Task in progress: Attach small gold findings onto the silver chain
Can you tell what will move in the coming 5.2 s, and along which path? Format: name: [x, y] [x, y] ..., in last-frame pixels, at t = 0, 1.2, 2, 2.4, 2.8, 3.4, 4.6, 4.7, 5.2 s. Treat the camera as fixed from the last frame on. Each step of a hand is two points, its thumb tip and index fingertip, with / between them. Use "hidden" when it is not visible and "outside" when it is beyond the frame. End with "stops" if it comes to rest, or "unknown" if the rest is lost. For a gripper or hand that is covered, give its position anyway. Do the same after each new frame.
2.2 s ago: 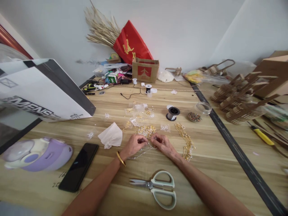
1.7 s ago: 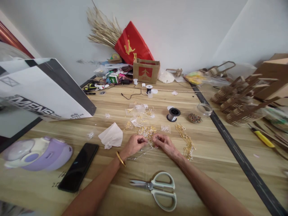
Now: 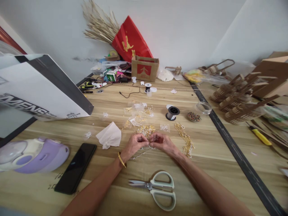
left hand: [151, 144]/[148, 144] [149, 143]/[147, 143] [146, 137]/[144, 137] [146, 138]/[145, 138] [148, 140]/[146, 139] [149, 142]/[147, 142] [146, 143]/[148, 143] stops

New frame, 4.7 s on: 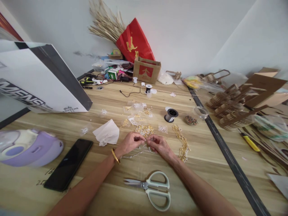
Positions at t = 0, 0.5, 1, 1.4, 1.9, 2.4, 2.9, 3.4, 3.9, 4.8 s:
silver chain: [141, 152] [141, 152] [141, 152] [141, 152] [141, 152] [141, 152] [142, 152] [143, 151] [146, 149] [148, 149]
left hand: [145, 142]/[146, 142] [143, 141]/[146, 141] [143, 141]/[145, 141] [143, 141]/[145, 141] [143, 141]/[146, 141] [145, 142]/[146, 140] [146, 144]/[147, 136] [147, 145]/[148, 136] [147, 148]/[150, 139] [145, 143]/[145, 146]

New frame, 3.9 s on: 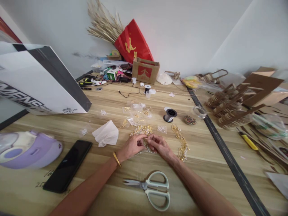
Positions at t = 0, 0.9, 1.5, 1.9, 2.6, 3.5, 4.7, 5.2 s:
silver chain: [145, 149] [147, 149] [146, 150] [146, 150] [142, 152] [143, 151] [140, 152] [140, 153]
left hand: [146, 148]/[149, 139] [144, 143]/[144, 146] [143, 143]/[143, 146] [144, 144]/[145, 146] [142, 141]/[143, 144] stops

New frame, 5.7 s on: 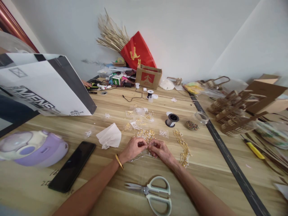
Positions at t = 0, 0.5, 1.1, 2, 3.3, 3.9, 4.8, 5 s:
left hand: [147, 147]/[148, 149] [147, 146]/[148, 147] [146, 145]/[147, 145] [147, 145]/[148, 145] [146, 145]/[147, 145] [148, 148]/[150, 145] [149, 150]/[151, 140] [148, 150]/[151, 140]

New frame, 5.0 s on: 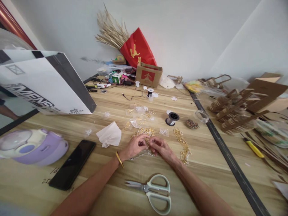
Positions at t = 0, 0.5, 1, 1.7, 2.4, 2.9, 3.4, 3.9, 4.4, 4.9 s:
left hand: [148, 148]/[151, 138] [147, 147]/[149, 148] [151, 147]/[152, 149] [152, 147]/[150, 149] [151, 146]/[150, 149] [151, 145]/[149, 149] [150, 147]/[150, 150] [151, 146]/[151, 148] [151, 142]/[146, 147] [152, 140]/[147, 146]

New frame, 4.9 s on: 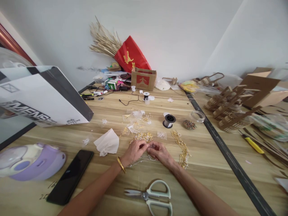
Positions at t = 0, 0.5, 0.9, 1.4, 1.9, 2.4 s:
silver chain: [142, 160] [138, 162] [136, 162] [135, 161] stops
left hand: [149, 145]/[144, 151] [145, 138]/[142, 144] [138, 131]/[140, 125] [133, 133]/[138, 128] [135, 125]/[134, 123] [136, 126]/[134, 124]

